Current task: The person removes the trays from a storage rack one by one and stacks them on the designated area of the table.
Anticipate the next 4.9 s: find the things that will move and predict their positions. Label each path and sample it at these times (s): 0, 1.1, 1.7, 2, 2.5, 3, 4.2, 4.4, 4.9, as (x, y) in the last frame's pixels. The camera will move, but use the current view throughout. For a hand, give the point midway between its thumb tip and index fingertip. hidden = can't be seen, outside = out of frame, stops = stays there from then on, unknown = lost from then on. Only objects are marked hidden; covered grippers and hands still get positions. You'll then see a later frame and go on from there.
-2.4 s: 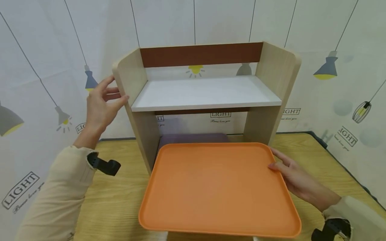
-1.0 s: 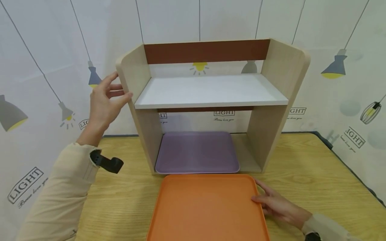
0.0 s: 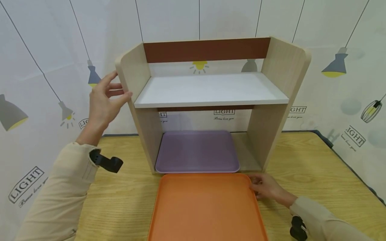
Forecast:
purple tray: (197, 151) (197, 151) (197, 150) (197, 152) (201, 155) (203, 160) (204, 164) (205, 166) (206, 170)
right hand: (244, 178) (236, 161) (235, 162) (236, 165) (236, 173) (238, 182) (241, 170) (242, 173) (242, 178)

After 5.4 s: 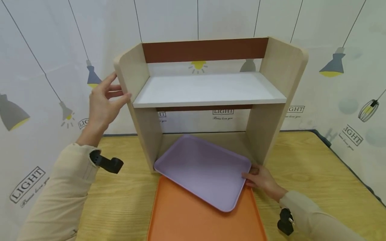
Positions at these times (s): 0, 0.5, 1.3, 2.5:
right hand: (242, 169) (247, 166) (253, 163) unknown

